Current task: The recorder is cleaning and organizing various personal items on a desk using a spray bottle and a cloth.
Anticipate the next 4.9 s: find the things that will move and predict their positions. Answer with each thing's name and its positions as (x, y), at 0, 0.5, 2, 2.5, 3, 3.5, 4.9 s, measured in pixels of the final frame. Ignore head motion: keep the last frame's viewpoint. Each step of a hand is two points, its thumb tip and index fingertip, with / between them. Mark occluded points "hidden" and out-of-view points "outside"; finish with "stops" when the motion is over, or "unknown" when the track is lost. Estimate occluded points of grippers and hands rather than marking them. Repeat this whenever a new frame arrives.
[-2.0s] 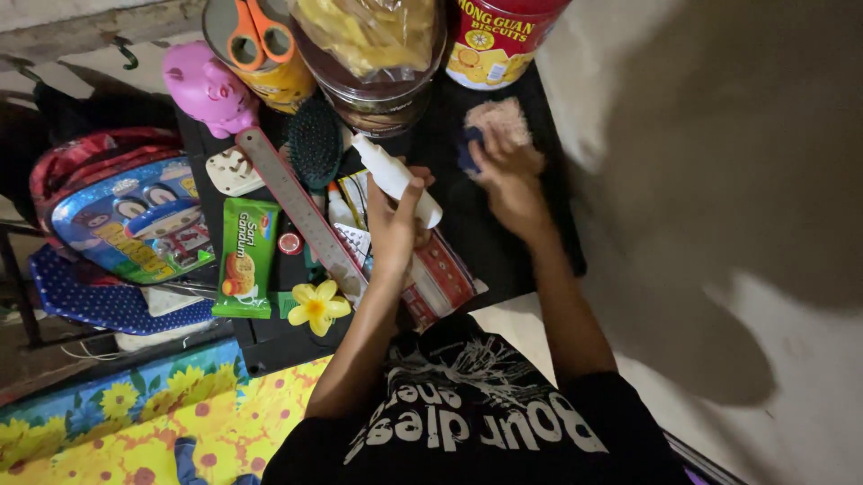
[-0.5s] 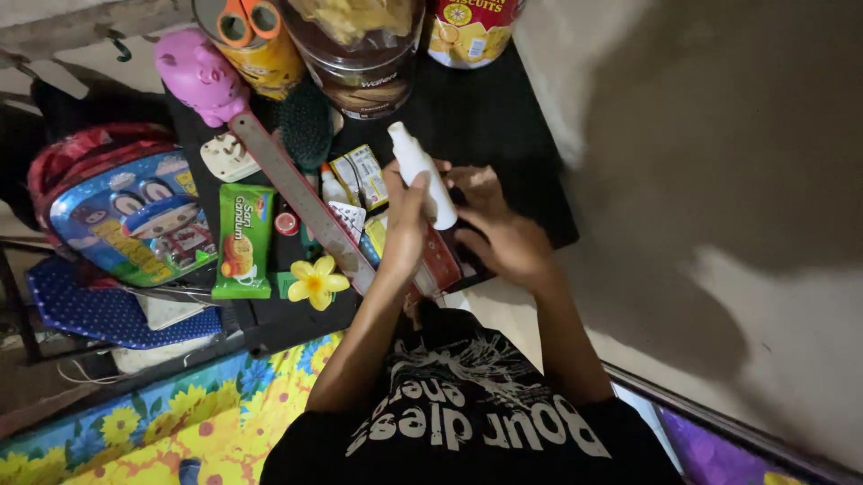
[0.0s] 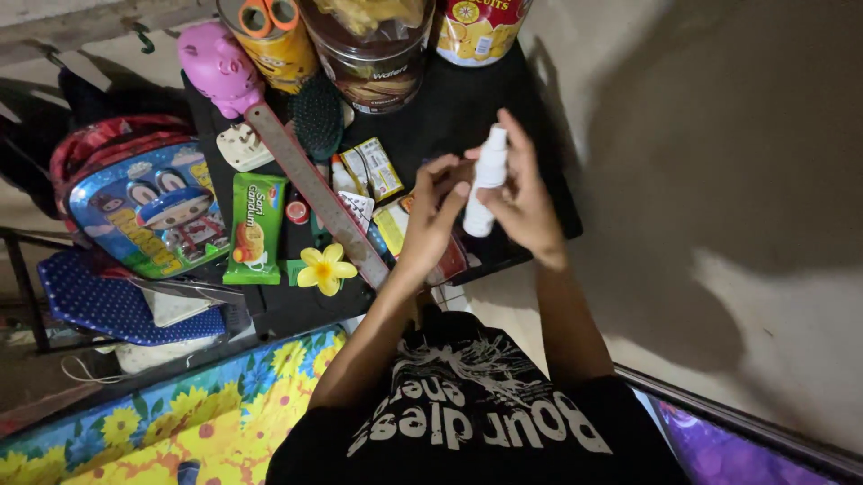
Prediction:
white spray bottle: (487, 181) (519, 177) (444, 158) (400, 152) (417, 162) stops
beige and navy cloth: (458, 189) (458, 189) (485, 176) (436, 145) (462, 121) (509, 109) (514, 112)
left hand: (463, 188)/(453, 163) (480, 209)/(485, 168) (458, 182)/(434, 141) (419, 173)/(394, 143) (432, 182)/(409, 150) stops
right hand: (479, 195)/(505, 116) (505, 173)/(517, 112) (485, 173)/(491, 143) (428, 186)/(415, 156) (459, 168)/(450, 135) (503, 147)/(512, 111) (511, 146)/(519, 115)

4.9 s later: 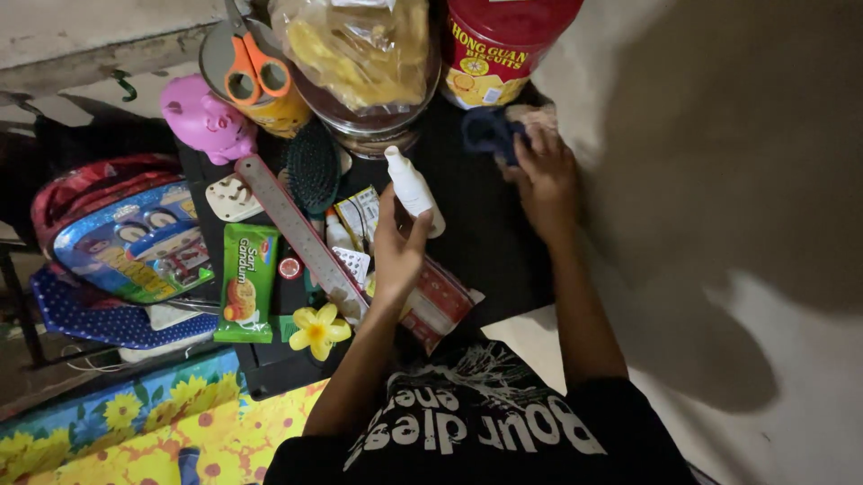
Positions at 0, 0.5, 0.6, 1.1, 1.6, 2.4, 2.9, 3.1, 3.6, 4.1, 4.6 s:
white spray bottle: (414, 193) (412, 198) (411, 203) (406, 216) (386, 230) (398, 175) (489, 142) (489, 136) (493, 130) (484, 139) (351, 188)
beige and navy cloth: (512, 135) (471, 178) (466, 186) (535, 188) (493, 214) (510, 255) stops
red instant noodle packet: (434, 299) (434, 299) (434, 299) (434, 299) (434, 299) (434, 216) (519, 157) (524, 143) (534, 125) (529, 130) (503, 132)
left hand: (429, 213)/(404, 176) (428, 223)/(404, 186) (427, 227)/(401, 189) (423, 242)/(395, 205) (402, 251)/(377, 217) (422, 211)/(393, 171) (500, 162)/(479, 125) (502, 155)/(479, 122) (506, 150)/(486, 120) (495, 160)/(473, 126) (370, 206)/(342, 182)
right hand: (510, 169)/(518, 137) (460, 221)/(455, 189) (461, 234)/(452, 203) (530, 223)/(539, 194) (458, 259)/(465, 231) (465, 196)/(469, 163) (531, 167)/(540, 134) (544, 155)/(551, 127) (534, 165)/(547, 126) (544, 155)/(552, 129) (387, 203)/(383, 186)

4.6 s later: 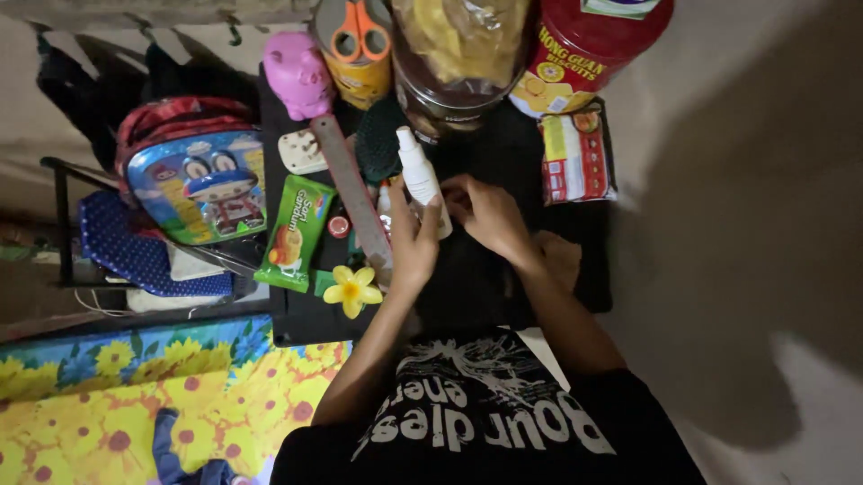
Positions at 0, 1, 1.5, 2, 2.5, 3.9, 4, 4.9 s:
white spray bottle: (422, 181) (347, 201) (250, 232) (278, 234) (450, 216) (579, 164) (572, 166) (553, 169)
green Sari Gandum biscuit packet: (295, 232) (295, 232) (299, 228) (302, 220) (471, 195) (594, 161) (592, 162) (592, 169)
left hand: (436, 201)/(414, 174) (363, 223)/(335, 195) (259, 242)/(247, 235) (284, 246)/(273, 234) (453, 235)/(444, 205) (581, 180)/(569, 155) (575, 181)/(563, 155) (556, 178)/(543, 158)
right hand: (446, 203)/(446, 186) (397, 216)/(399, 200) (318, 255)/(309, 235) (339, 234)/(331, 220) (495, 228)/(496, 204) (605, 189)/(621, 165) (601, 188)/(618, 163) (583, 191)/(617, 158)

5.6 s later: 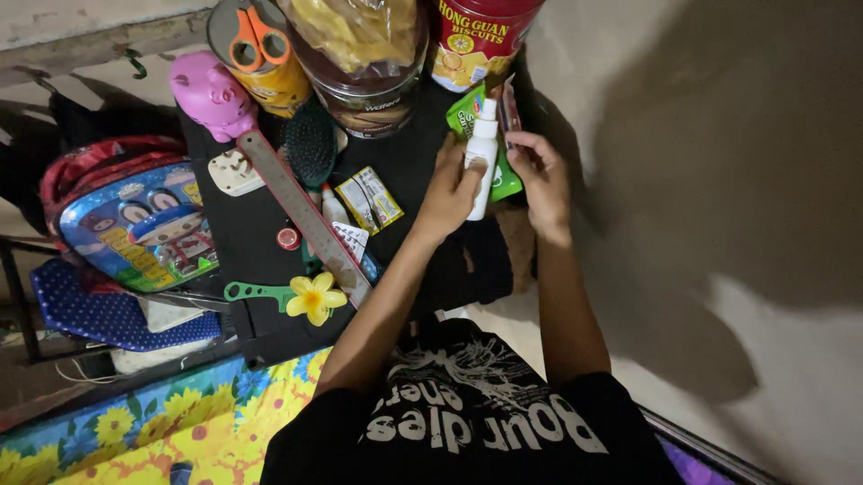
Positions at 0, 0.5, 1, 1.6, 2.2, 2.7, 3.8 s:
white spray bottle: (480, 159) (458, 154) (481, 146) (487, 134) (455, 163) (460, 156) (511, 139)
red instant noodle packet: (510, 121) (507, 108) (507, 127) (520, 111) (531, 107) stops
green Sari Gandum biscuit packet: (485, 143) (453, 148) (456, 145) (456, 145) (457, 153) (465, 138) (517, 116)
left hand: (478, 165)/(476, 147) (461, 159)/(459, 149) (481, 148)/(474, 128) (491, 137)/(487, 126) (461, 169)/(439, 139) (465, 167)/(444, 126) (515, 147)/(492, 109)
right hand: (509, 153)/(508, 137) (517, 156)/(506, 131) (527, 149)/(532, 116) (531, 134)/(539, 109) (487, 174)/(488, 151) (481, 170)/(484, 149) (539, 139)/(542, 112)

